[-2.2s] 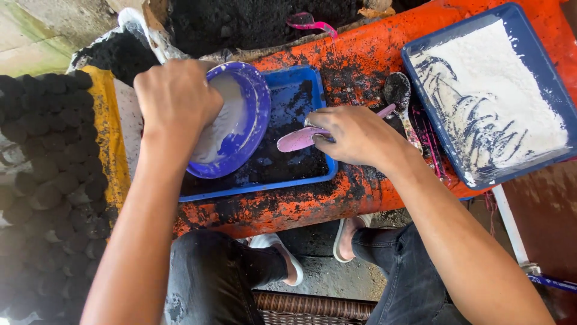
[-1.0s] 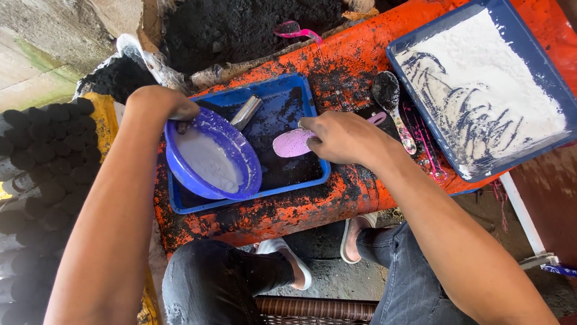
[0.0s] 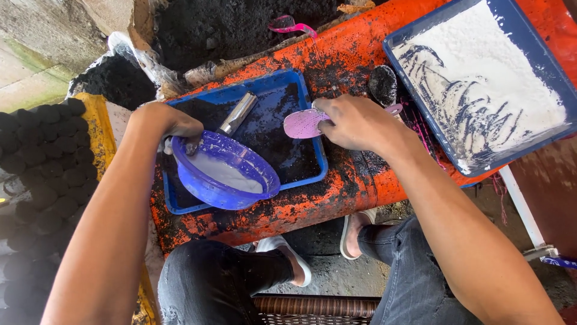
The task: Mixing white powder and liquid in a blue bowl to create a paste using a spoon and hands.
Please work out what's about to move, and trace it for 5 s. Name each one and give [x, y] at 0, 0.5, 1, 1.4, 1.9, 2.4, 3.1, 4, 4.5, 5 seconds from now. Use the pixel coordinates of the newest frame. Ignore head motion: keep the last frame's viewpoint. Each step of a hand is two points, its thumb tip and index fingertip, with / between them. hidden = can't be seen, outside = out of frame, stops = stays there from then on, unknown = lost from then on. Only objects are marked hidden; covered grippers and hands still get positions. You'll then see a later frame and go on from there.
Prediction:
purple-blue plastic bowl: [225, 171] [227, 180] [263, 182] [291, 133] [292, 118] [279, 111] [259, 115] [254, 111] [254, 116] [247, 129]
lilac plastic rice paddle: [323, 123] [321, 123] [337, 87] [375, 48] [354, 56] [351, 60] [301, 127] [292, 169] [295, 158] [305, 163]
left hand: [203, 140]/[183, 154] [213, 146]/[197, 158] [233, 177]/[236, 174] [268, 174]/[277, 173] [265, 155]/[250, 134] [248, 147]/[222, 127] [225, 148]/[207, 122] [223, 148]/[200, 121] [218, 145]/[202, 114] [204, 135]/[195, 120]
right hand: [328, 126]/[320, 108] [330, 127]/[319, 110] [337, 89]/[335, 77] [369, 48]/[380, 44] [352, 59]/[354, 59] [350, 62]/[353, 54] [306, 139]/[297, 112] [285, 171]/[273, 135] [293, 171]/[289, 136] [297, 165]/[289, 138]

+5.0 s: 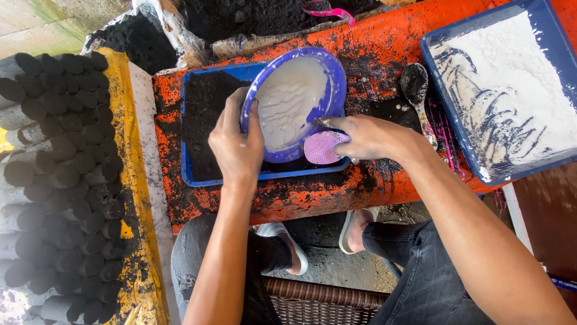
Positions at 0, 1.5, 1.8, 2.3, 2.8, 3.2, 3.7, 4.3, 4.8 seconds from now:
purple-blue plastic bowl: [294, 104] [259, 107] [266, 105] [251, 116] [275, 88] [304, 69] [349, 118] [309, 96] [299, 100]
lilac plastic rice paddle: [341, 148] [347, 128] [350, 101] [348, 95] [368, 83] [378, 65] [427, 47] [371, 68] [315, 141]
left hand: [250, 104]/[243, 87] [226, 110]/[230, 86] [234, 105]/[240, 82] [202, 113]/[200, 92] [224, 110]/[209, 103] [257, 114]/[235, 99] [299, 121]/[293, 106] [271, 116]/[262, 116] [266, 113]/[250, 115]
right hand: [335, 149]/[326, 121] [346, 136]/[343, 118] [348, 85]/[347, 94] [339, 88]/[349, 86] [353, 71]/[357, 76] [358, 73]/[362, 60] [397, 74]/[413, 30] [359, 75]/[362, 59] [313, 152]/[298, 121]

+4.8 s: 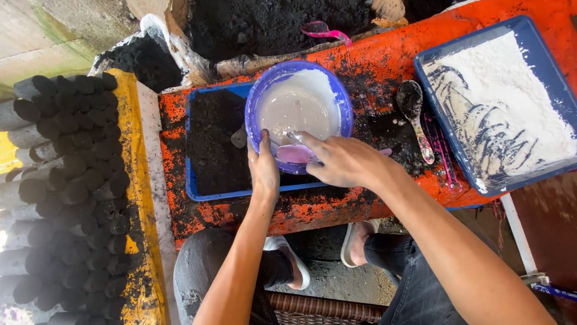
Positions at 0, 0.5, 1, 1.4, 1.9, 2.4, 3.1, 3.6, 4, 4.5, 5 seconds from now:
purple-blue plastic bowl: [298, 116] [309, 122] [290, 115] [299, 127] [306, 129] [312, 127] [296, 118] [276, 107] [302, 124] stops
lilac plastic rice paddle: [316, 154] [308, 146] [305, 134] [294, 148] [312, 156] [308, 160] [330, 125] [300, 144] [323, 116] [326, 112] [322, 130]
left hand: [267, 129]/[252, 130] [277, 133]/[259, 130] [258, 128]/[248, 135] [265, 137]/[250, 141] [272, 135]/[256, 141] [272, 133]/[258, 139] [258, 125]/[244, 133] [241, 114]/[235, 122] [266, 124]/[259, 126] [265, 123]/[256, 127] [266, 131]/[255, 134]
right hand: [314, 164]/[298, 135] [297, 159]/[305, 143] [295, 154]/[296, 126] [286, 160]/[285, 124] [312, 168]/[302, 141] [308, 174]/[304, 150] [325, 130]/[332, 123] [288, 151]/[296, 142] [312, 118]/[307, 102] [326, 115]/[318, 105] [313, 130]/[312, 130]

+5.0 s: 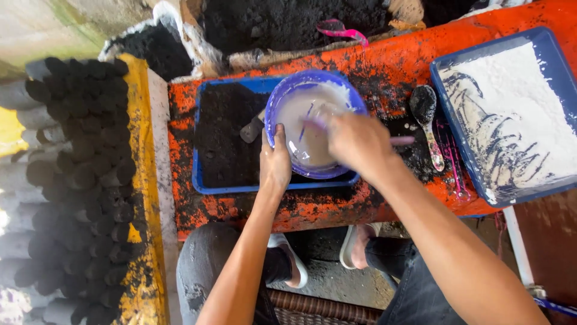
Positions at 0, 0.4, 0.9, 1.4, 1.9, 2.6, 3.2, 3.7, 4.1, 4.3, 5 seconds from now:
purple-blue plastic bowl: [316, 124] [309, 123] [312, 126] [309, 127] [309, 129] [311, 124] [318, 131] [320, 140] [317, 142] stops
lilac plastic rice paddle: [338, 129] [317, 155] [317, 158] [331, 165] [333, 163] [340, 150] [349, 120] [359, 122] [358, 141] [353, 145] [343, 160]
left hand: [281, 127]/[268, 130] [273, 129]/[264, 131] [282, 129]/[267, 132] [272, 131]/[261, 134] [277, 133]/[260, 137] [275, 136]/[260, 139] [283, 138]/[271, 127] [280, 136]/[277, 122] [277, 136]/[273, 120] [275, 136]/[270, 124] [275, 136]/[270, 127]
right hand: [330, 129]/[327, 129] [323, 156]/[306, 146] [320, 157]/[305, 149] [329, 162]/[320, 162] [324, 157]/[325, 171] [331, 153]/[331, 150] [352, 129]/[343, 122] [356, 134]/[357, 128] [349, 156]/[358, 154] [339, 160]/[350, 161] [339, 154]/[343, 165]

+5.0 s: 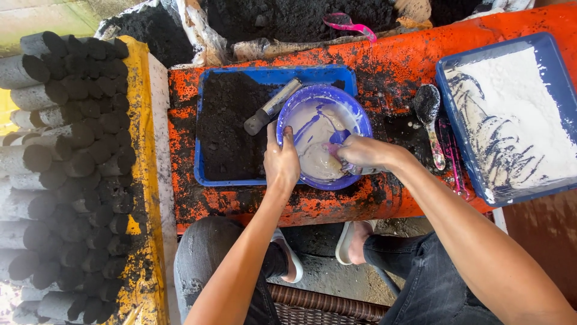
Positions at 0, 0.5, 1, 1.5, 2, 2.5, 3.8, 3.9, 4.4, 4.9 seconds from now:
purple-blue plastic bowl: [324, 136] [319, 123] [323, 114] [323, 117] [327, 118] [332, 119] [344, 122] stops
lilac plastic rice paddle: [347, 159] [335, 149] [352, 103] [362, 105] [366, 100] [377, 102] [376, 121] [376, 119] [370, 126] [370, 118]
left hand: [287, 130]/[280, 121] [288, 120]/[272, 118] [288, 118]/[271, 121] [288, 122]/[273, 124] [290, 125]/[278, 121] [299, 122]/[279, 121] [311, 119]/[288, 116] [312, 118]/[289, 113] [306, 120]/[291, 114] [304, 121]/[286, 118]
right hand: [344, 152]/[346, 164] [326, 156]/[322, 150] [358, 109]/[349, 91] [365, 114]/[370, 107] [368, 107]/[370, 100] [372, 105]/[373, 90] [375, 110]/[370, 102] [376, 110]/[368, 106] [357, 120]/[367, 117] [358, 115]/[365, 106]

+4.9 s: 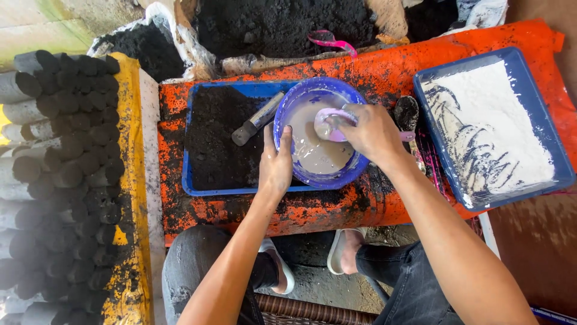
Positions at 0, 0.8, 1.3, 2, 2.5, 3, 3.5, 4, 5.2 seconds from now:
lilac plastic rice paddle: [349, 127] [346, 123] [347, 122] [351, 118] [351, 130] [350, 140] [359, 116] [335, 148] [342, 159]
left hand: [287, 130]/[271, 128] [287, 127]/[270, 122] [286, 127]/[273, 120] [288, 124]/[277, 118] [288, 123]/[277, 117] [291, 125]/[280, 119] [282, 132]/[269, 126] [283, 134]/[269, 128] [290, 133]/[281, 125]
right hand: [337, 125]/[344, 116] [331, 127]/[340, 116] [328, 126]/[342, 115] [321, 117]/[347, 108] [338, 116]/[349, 131] [342, 127]/[349, 126] [358, 122]/[351, 99] [322, 132]/[325, 127] [323, 127]/[326, 122]

